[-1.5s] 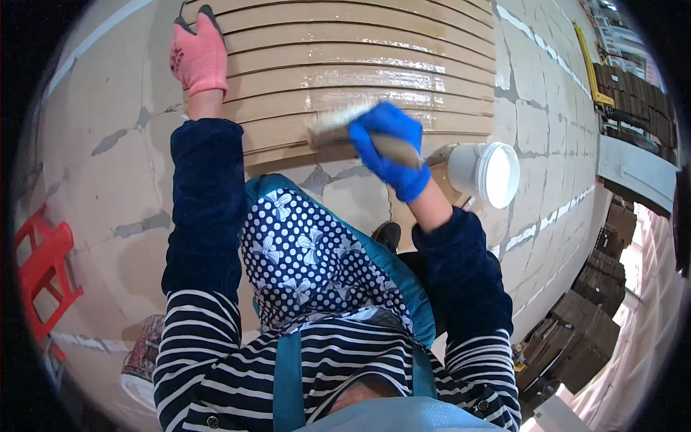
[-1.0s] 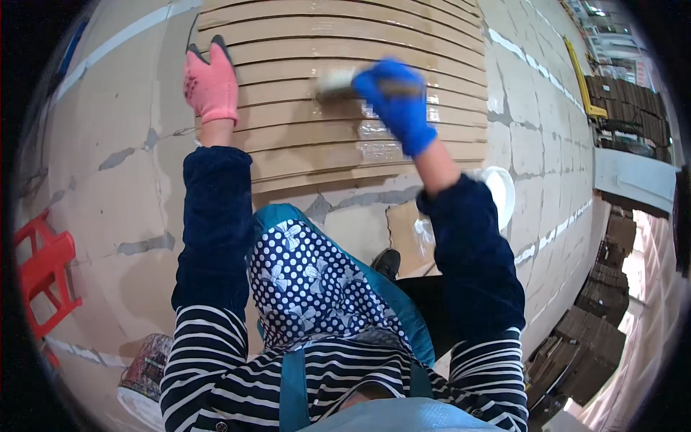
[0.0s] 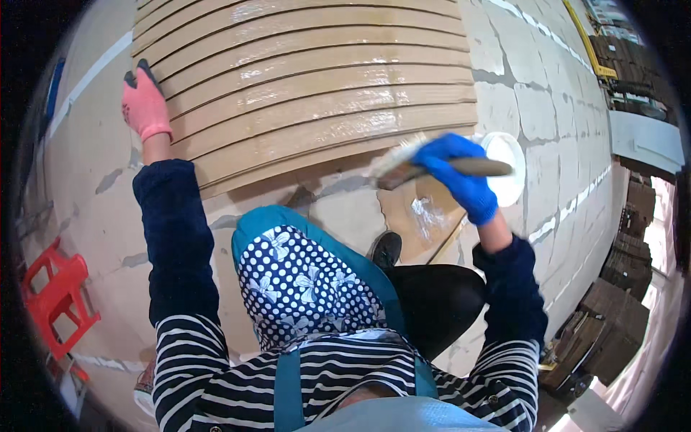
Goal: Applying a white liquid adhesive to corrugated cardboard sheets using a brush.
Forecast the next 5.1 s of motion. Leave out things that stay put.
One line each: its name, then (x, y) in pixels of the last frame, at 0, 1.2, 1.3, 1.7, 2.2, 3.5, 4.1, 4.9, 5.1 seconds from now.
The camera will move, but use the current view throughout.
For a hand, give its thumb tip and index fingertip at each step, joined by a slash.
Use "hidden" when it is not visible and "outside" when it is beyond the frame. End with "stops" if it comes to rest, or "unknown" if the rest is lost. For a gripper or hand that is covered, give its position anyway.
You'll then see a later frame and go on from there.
wide wooden-handled glue brush: (430, 165) (443, 208) stops
fanned stack of corrugated cardboard sheets: (308, 76) (318, 64) (308, 68) (308, 62) (309, 90) (298, 75) (306, 93) (301, 58) (303, 25)
left hand: (143, 66)/(134, 76) (142, 166)/(149, 191) (144, 164)/(149, 189) (128, 184)/(129, 179) (126, 160)/(124, 162) (146, 182)/(140, 173) (126, 170)/(125, 167) (151, 189)/(131, 148) (115, 158)/(104, 122)
right hand: (426, 160)/(425, 160) (469, 92)/(468, 78) (465, 90)/(461, 74) (492, 85)/(481, 77) (479, 73)/(473, 84) (468, 96)/(482, 87) (482, 85)/(474, 92) (480, 69)/(466, 56) (490, 53)/(487, 27)

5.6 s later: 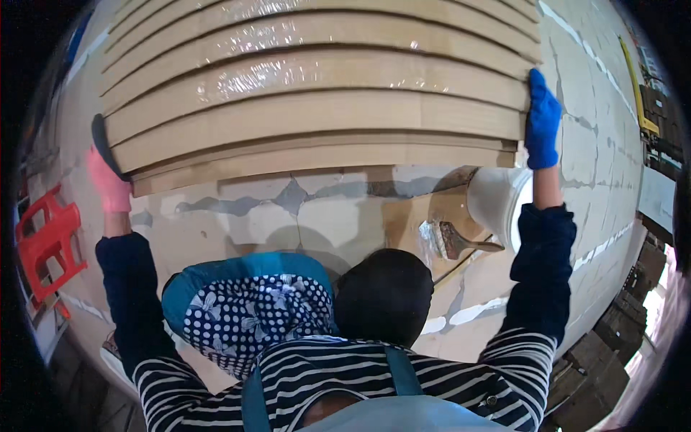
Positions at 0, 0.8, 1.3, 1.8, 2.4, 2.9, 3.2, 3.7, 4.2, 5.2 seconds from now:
fanned stack of corrugated cardboard sheets: (318, 70) (316, 56) (316, 53) (317, 52) (325, 73) (320, 59) (322, 58) (325, 71) (323, 52) (325, 53)
left hand: (114, 130)/(103, 108) (114, 104)/(109, 108) (134, 98)/(132, 95) (128, 145)/(135, 146) (116, 133)/(117, 127) (115, 156)/(127, 161) (131, 159)/(132, 152) (117, 149)/(110, 137) (121, 136)/(112, 117) (119, 107)/(117, 105)
right hand: (535, 75)/(531, 61) (545, 75)/(545, 84) (526, 80)/(511, 101) (509, 120)/(526, 129) (536, 115)/(523, 120) (542, 131)/(531, 134) (523, 141)/(532, 145) (539, 123)/(525, 128) (547, 105)/(537, 94) (541, 90)/(537, 101)

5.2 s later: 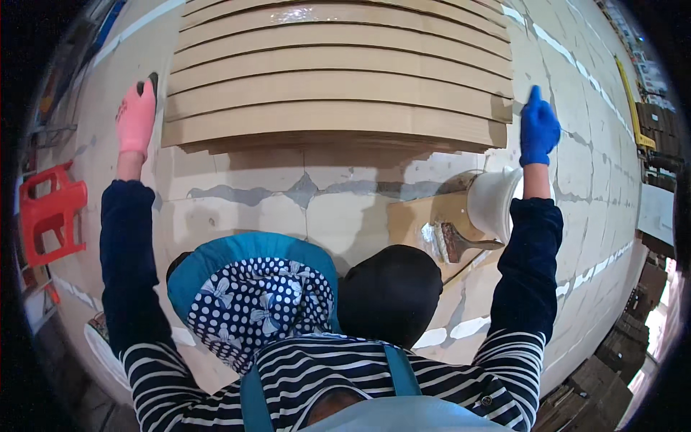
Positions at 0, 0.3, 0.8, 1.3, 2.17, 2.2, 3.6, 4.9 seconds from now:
left hand: (155, 84)/(151, 83) (180, 75)/(169, 79) (174, 76)/(177, 89) (142, 126)/(142, 124) (167, 104)/(167, 110) (169, 102)/(169, 109) (165, 104)/(171, 114) (161, 115)/(166, 116)
right hand: (526, 91)/(525, 103) (502, 72)/(497, 93) (517, 82)/(507, 103) (523, 113)/(519, 116) (508, 100)/(498, 119) (507, 99)/(498, 119) (502, 103)/(494, 122) (509, 119)/(499, 124)

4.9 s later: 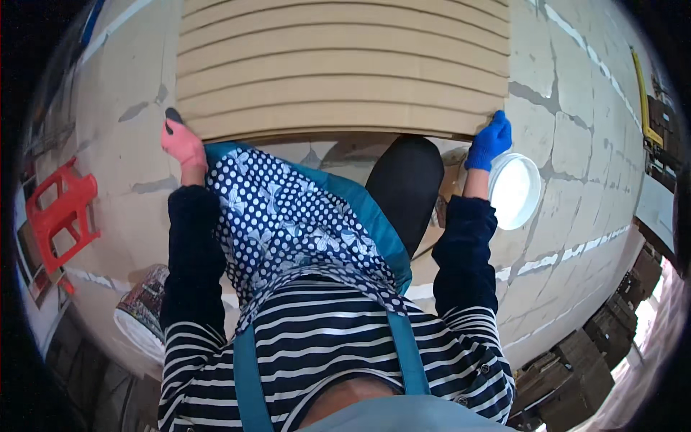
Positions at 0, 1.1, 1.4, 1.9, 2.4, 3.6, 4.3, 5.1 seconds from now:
fanned stack of corrugated cardboard sheets: (341, 63) (338, 52) (347, 48) (338, 43) (330, 43) (334, 36) (339, 27) (334, 27)
left hand: (173, 116)/(177, 114) (191, 73)/(188, 83) (186, 54)/(191, 55) (178, 63)/(185, 67) (176, 69)/(177, 76) (182, 62)/(184, 60) (175, 36)/(183, 38) (175, 40)/(173, 51)
right hand: (499, 111)/(490, 113) (490, 73)/(482, 90) (504, 63)/(494, 72) (491, 62)/(487, 66) (490, 65)/(486, 67) (492, 51)/(490, 53) (491, 26)/(489, 38) (492, 24)/(493, 32)

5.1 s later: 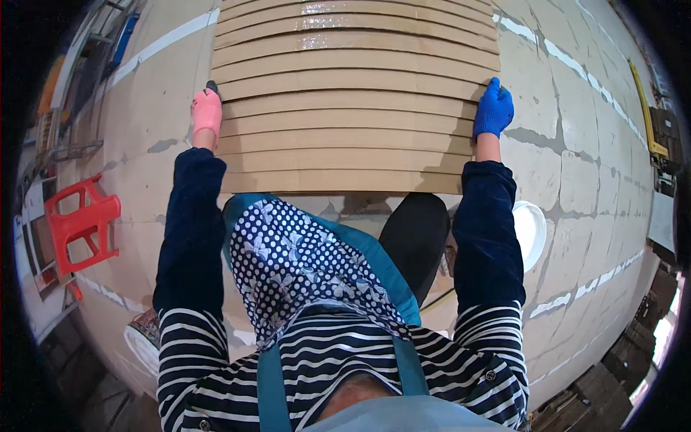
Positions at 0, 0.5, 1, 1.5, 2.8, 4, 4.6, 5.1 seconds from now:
wide wooden-handled glue brush: (450, 261) (450, 261) hidden hidden (492, 277) (544, 270) (535, 265) (418, 193)
left hand: (209, 86)/(207, 95) (215, 63)/(219, 68) (215, 69)/(218, 81) (202, 73)/(201, 77) (192, 91)/(185, 95) (204, 91)/(199, 94) (206, 93)/(206, 90) (225, 96)/(221, 92)
right hand: (496, 78)/(498, 85) (488, 77)/(497, 78) (495, 68)/(497, 77) (494, 67)/(490, 76) (496, 280)/(500, 273) (551, 277)/(553, 267) (526, 265)/(529, 256) (418, 195)/(421, 184)

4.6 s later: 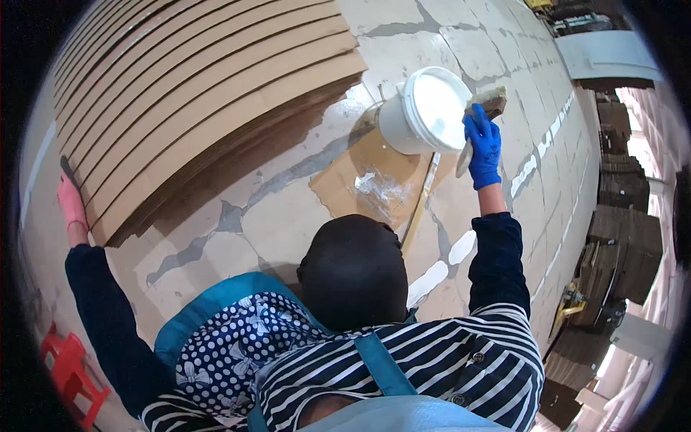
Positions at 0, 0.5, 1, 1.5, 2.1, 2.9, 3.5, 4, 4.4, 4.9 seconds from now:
wide wooden-handled glue brush: (482, 121) (231, 58) (183, 104) (170, 108) (160, 90) (143, 128) outside outside (238, 96) (209, 66)
left hand: (65, 164)/(68, 166) (78, 155)/(77, 156) stops
right hand: (472, 130)/(468, 116) (234, 63)/(226, 44) (158, 90)/(178, 89) (142, 88)/(161, 86) (137, 75)/(155, 71) (143, 121)/(153, 122) outside outside (216, 51)/(226, 59) (184, 43)/(202, 43)

